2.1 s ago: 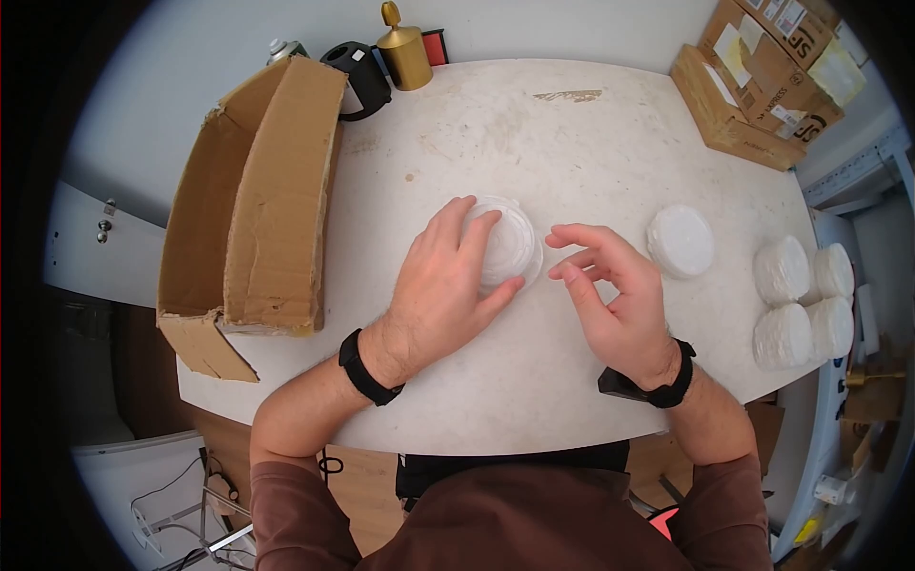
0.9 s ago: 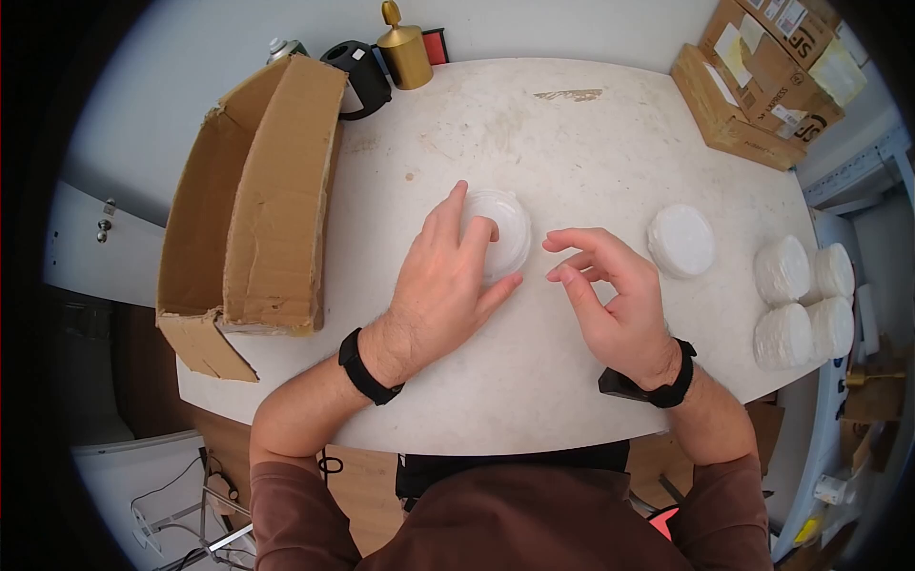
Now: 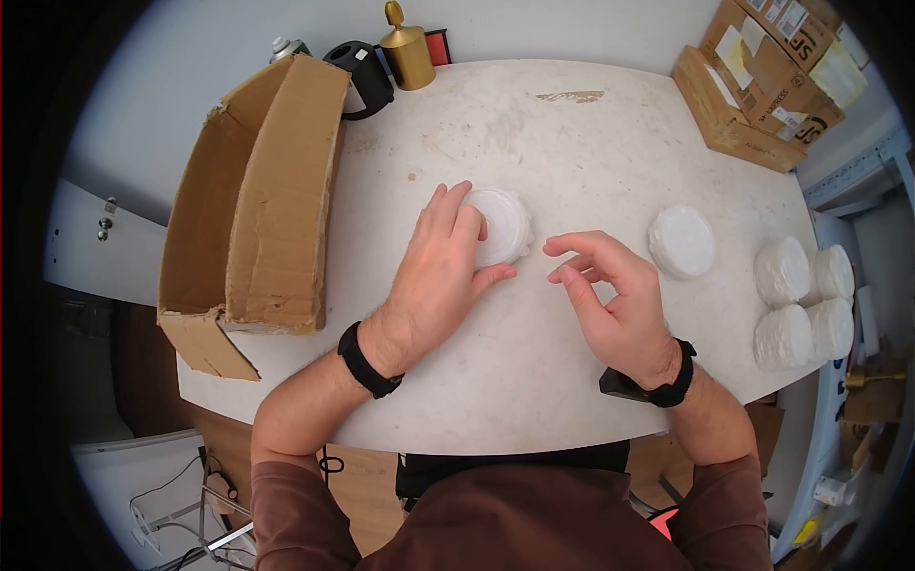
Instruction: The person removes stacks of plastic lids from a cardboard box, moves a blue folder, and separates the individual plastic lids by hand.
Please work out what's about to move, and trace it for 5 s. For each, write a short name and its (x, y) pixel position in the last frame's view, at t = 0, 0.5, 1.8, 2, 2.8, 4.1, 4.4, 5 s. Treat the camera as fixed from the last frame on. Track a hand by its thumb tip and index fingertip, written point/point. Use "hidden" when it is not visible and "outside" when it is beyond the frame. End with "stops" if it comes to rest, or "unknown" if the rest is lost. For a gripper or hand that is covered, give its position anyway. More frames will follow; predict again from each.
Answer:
left hand: (501, 268)/(475, 231) (503, 268)/(471, 232) (495, 269)/(478, 240) (494, 268)/(478, 240) (500, 267)/(498, 224) (517, 298)/(506, 214) stops
right hand: (567, 273)/(553, 244) (566, 275)/(551, 254) (564, 273)/(548, 261) (565, 274)/(548, 261) (563, 275)/(547, 263) (666, 282)/(680, 214) (639, 314)/(641, 251) (768, 281)/(791, 221)

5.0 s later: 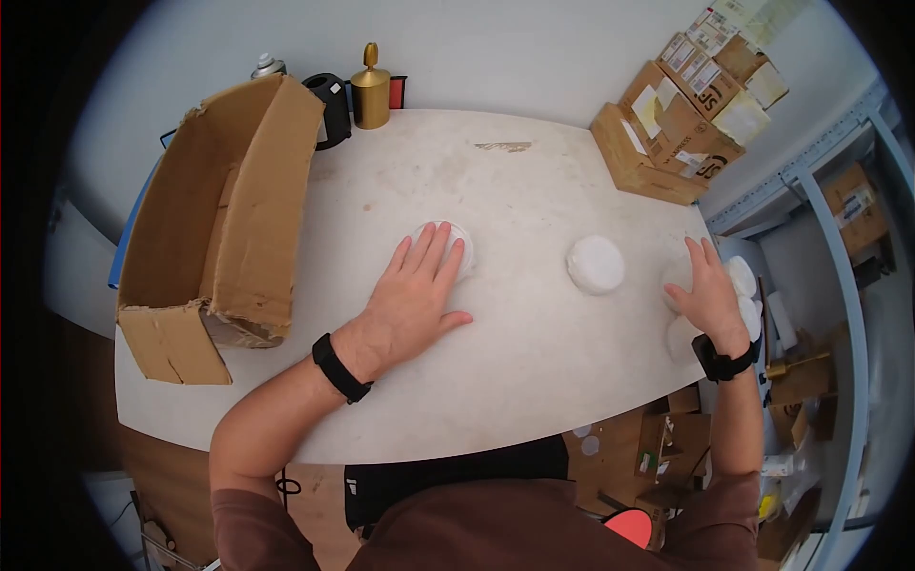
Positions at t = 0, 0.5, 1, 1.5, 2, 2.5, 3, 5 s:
stack of translucent plastic lids: (596, 264) (596, 264) (584, 258) (483, 270) (493, 284) (490, 279) (494, 287) hidden
left hand: (460, 315)/(456, 243) (460, 314)/(457, 242) (466, 320)/(480, 251) (485, 303)/(474, 226) (468, 277)/(481, 233) (492, 340)/(485, 230) (495, 353)/(485, 238) (450, 278)/(462, 233)
right hand: (673, 288)/(689, 239) (582, 296)/(593, 232) (576, 280)/(584, 222) (487, 305)/(468, 235) (497, 306)/(500, 245) (492, 318)/(495, 245) (488, 337)/(495, 251) unknown

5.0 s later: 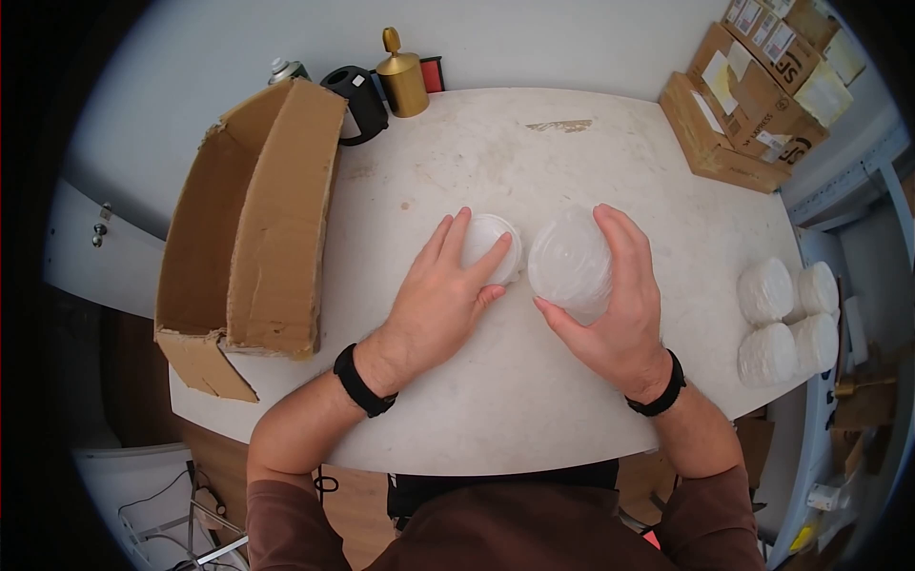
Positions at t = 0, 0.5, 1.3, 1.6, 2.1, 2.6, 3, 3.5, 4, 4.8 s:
stack of translucent plastic lids: hidden (571, 266) (569, 266) (569, 267) (549, 285) (538, 304) (539, 300) (568, 267) (570, 267) (550, 289)
clear plastic lid: (483, 251) (487, 275) (486, 267) (486, 260) (486, 260) (486, 260) (486, 260) hidden hidden hidden
clear plastic lid: hidden hidden hidden hidden hidden hidden (531, 299) (489, 265) stops
left hand: (493, 288)/(505, 236) (498, 304)/(479, 245) (499, 312)/(518, 251) (503, 330)/(508, 249) (522, 339)/(520, 241) (527, 351)/(525, 284) (521, 347)/(519, 278) (501, 313)/(488, 241) (499, 300)/(486, 244) (509, 326)/(517, 251)

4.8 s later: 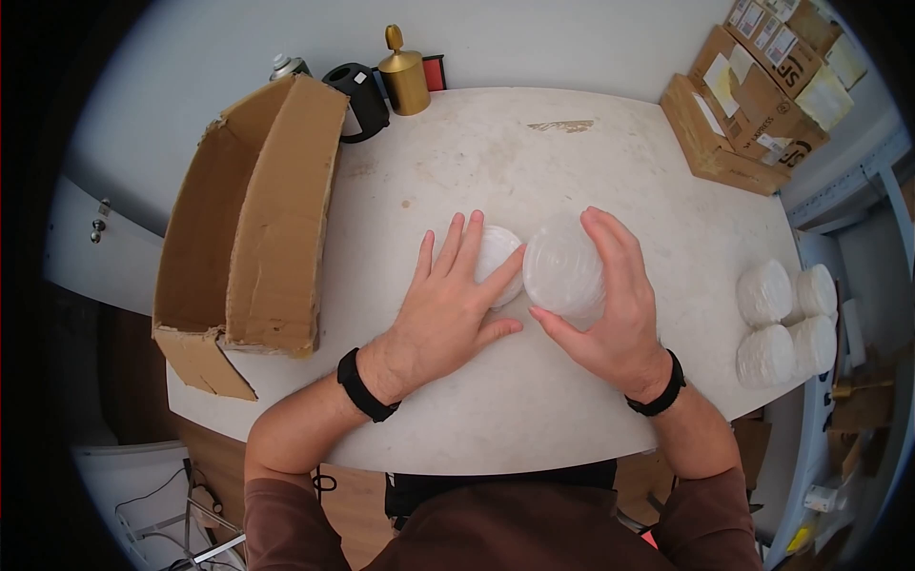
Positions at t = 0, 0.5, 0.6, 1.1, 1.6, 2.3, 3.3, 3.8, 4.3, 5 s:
stack of translucent plastic lids: (552, 289) (539, 303) (539, 303) (541, 300) (547, 300) (548, 298) (549, 291) (549, 293) (549, 291) (562, 278)
clear plastic lid: hidden hidden hidden hidden (526, 301) (527, 309) (520, 324) (518, 330) (517, 333) (482, 301)
left hand: (509, 325)/(518, 250) (530, 359)/(523, 281) (532, 357)/(525, 283) (530, 349)/(524, 287) (523, 353)/(524, 286) (524, 356)/(528, 296) (518, 364)/(533, 308) (516, 367)/(535, 317) (516, 368)/(534, 331) (503, 350)/(480, 278)

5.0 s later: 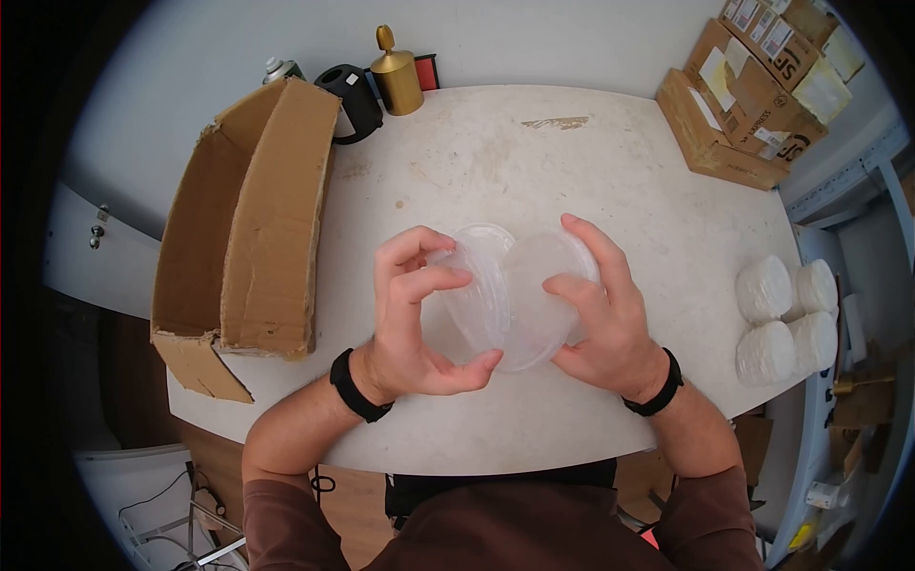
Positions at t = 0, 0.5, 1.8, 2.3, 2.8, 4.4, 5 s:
stack of translucent plastic lids: (555, 277) (596, 248) hidden (593, 248) hidden hidden hidden
clear plastic lid: (473, 301) (473, 264) (479, 258) (468, 275) (470, 283) (469, 272) (470, 271)
clear plastic lid: (526, 311) (573, 274) hidden (558, 283) hidden hidden hidden
left hand: (495, 351)/(469, 279) (494, 296)/(477, 237) (487, 295)/(501, 241) (496, 307)/(498, 242) (498, 311)/(492, 246) (499, 309)/(498, 241) (502, 307)/(507, 244)
right hand: (531, 326)/(546, 284) (564, 290)/(605, 249) unknown

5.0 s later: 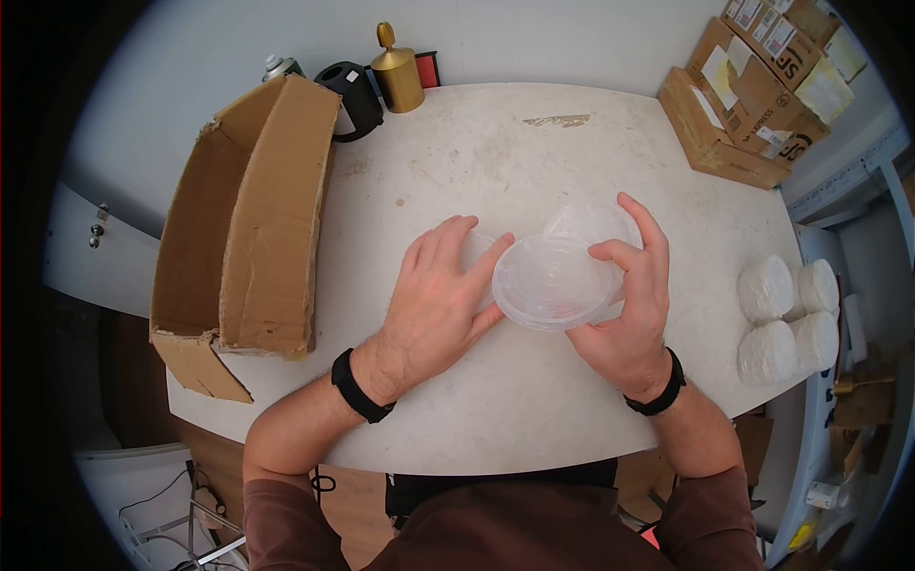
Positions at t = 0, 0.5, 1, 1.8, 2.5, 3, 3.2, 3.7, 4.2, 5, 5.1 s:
stack of translucent plastic lids: hidden (592, 246) (591, 247) (591, 247) (589, 247) (586, 249) (575, 253) (567, 266) (566, 268) (589, 257) (589, 256)
clear plastic lid: hidden (557, 281) (557, 282) (555, 283) (555, 283) (553, 285) (543, 297) (523, 302) (532, 306) (480, 273) (477, 274)
left hand: (503, 305)/(509, 242) (506, 310)/(511, 243) (493, 306)/(513, 255) (499, 312)/(511, 261) (498, 317)/(516, 271) (505, 328)/(523, 263) (517, 342)/(516, 249) (509, 365)/(462, 263) (528, 369)/(505, 312) (490, 305)/(481, 243) (487, 306)/(476, 246)

